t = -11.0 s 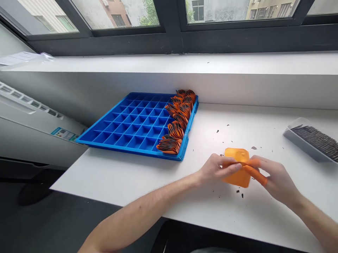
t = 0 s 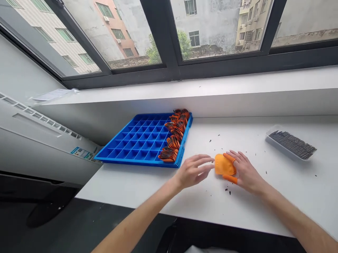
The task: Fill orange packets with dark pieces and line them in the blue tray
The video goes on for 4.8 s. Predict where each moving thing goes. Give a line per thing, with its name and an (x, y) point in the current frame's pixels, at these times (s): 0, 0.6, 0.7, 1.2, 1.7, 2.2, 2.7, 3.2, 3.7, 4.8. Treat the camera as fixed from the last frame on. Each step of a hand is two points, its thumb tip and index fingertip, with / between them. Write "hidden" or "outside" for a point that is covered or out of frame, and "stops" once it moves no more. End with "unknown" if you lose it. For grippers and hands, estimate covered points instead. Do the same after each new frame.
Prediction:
orange packet: (224, 165) (224, 166) (226, 165) (226, 166) (226, 167) (217, 160) (216, 157) (218, 154) (225, 153) (229, 154)
flat dark square piece: hidden hidden hidden hidden hidden hidden hidden hidden (257, 123) (221, 148)
left hand: (209, 168)/(216, 168) (215, 154)/(220, 155) (217, 156)/(221, 152) (220, 159)/(220, 161) (220, 158)/(217, 161) (216, 154)/(215, 157) (216, 153)/(216, 155) (216, 153)/(215, 155) (217, 153)/(214, 157) (219, 156)/(217, 158)
right hand: (223, 174)/(222, 154) (224, 172)/(222, 156) (225, 170)/(224, 154) (236, 164)/(223, 157) (235, 159)/(225, 157) (297, 128)/(297, 121) (277, 127)/(273, 129) (275, 128)/(276, 131) (267, 122)/(270, 124) (230, 149)/(224, 144)

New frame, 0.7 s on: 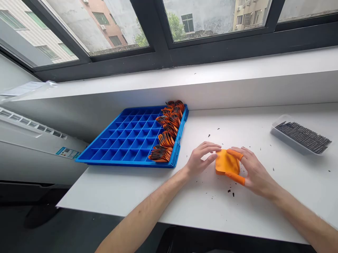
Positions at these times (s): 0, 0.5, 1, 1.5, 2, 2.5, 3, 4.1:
orange packet: (227, 162) (228, 163) (227, 164) (217, 157) (216, 153) (218, 150) (225, 149) (230, 150)
flat dark square piece: hidden hidden hidden hidden hidden hidden (270, 114) (224, 148)
left hand: (218, 156)/(222, 151) (222, 160)/(221, 161) (222, 159)/(218, 162) (217, 154)/(216, 157) (217, 152)/(216, 155) (217, 152)/(215, 154) (218, 153)/(214, 157) (221, 157)/(219, 158)
right hand: (228, 171)/(227, 152) (243, 167)/(225, 157) (242, 160)/(228, 157) (322, 118)/(319, 110) (287, 119)/(281, 121) (285, 119)/(285, 123) (286, 112)/(288, 115) (237, 149)/(227, 143)

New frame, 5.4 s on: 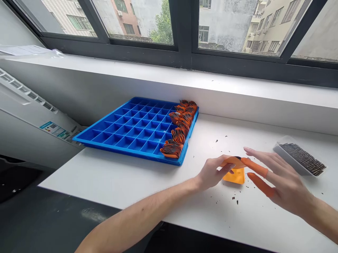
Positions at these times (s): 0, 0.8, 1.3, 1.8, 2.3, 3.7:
orange packet: (233, 163) (236, 169) (231, 167) (236, 169) (224, 92) (171, 118)
left hand: (232, 166)/(238, 163) (234, 168)/(238, 166) (234, 169)/(239, 169) (235, 167)/(239, 169) (208, 137)/(216, 133) (238, 162)/(243, 155)
right hand: (252, 169)/(243, 161) (247, 173)/(234, 159) (244, 167)/(238, 170) (244, 169)/(242, 175) (217, 101)/(229, 113) (171, 118)/(172, 117)

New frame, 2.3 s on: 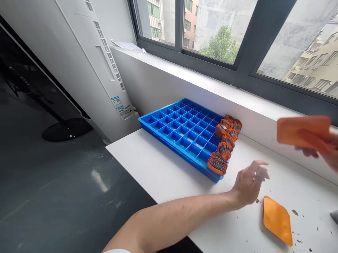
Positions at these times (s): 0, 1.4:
orange packet: (302, 131) (217, 130)
left hand: (266, 170)/(270, 167) (293, 214)/(299, 207)
right hand: (295, 138)/(295, 152) (216, 131)/(218, 130)

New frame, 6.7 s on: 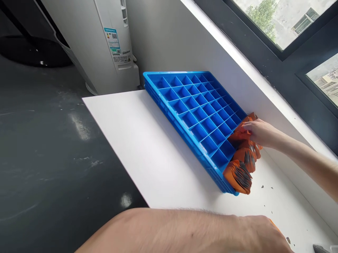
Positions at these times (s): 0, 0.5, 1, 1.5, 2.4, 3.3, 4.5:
orange packet: (239, 134) (238, 137) (236, 141) stops
orange packet: hidden hidden (276, 252) (276, 252) (281, 252) (277, 228) outside
right hand: (251, 134)/(245, 136) (242, 133)/(242, 133) (335, 214)/(322, 205) outside outside outside outside

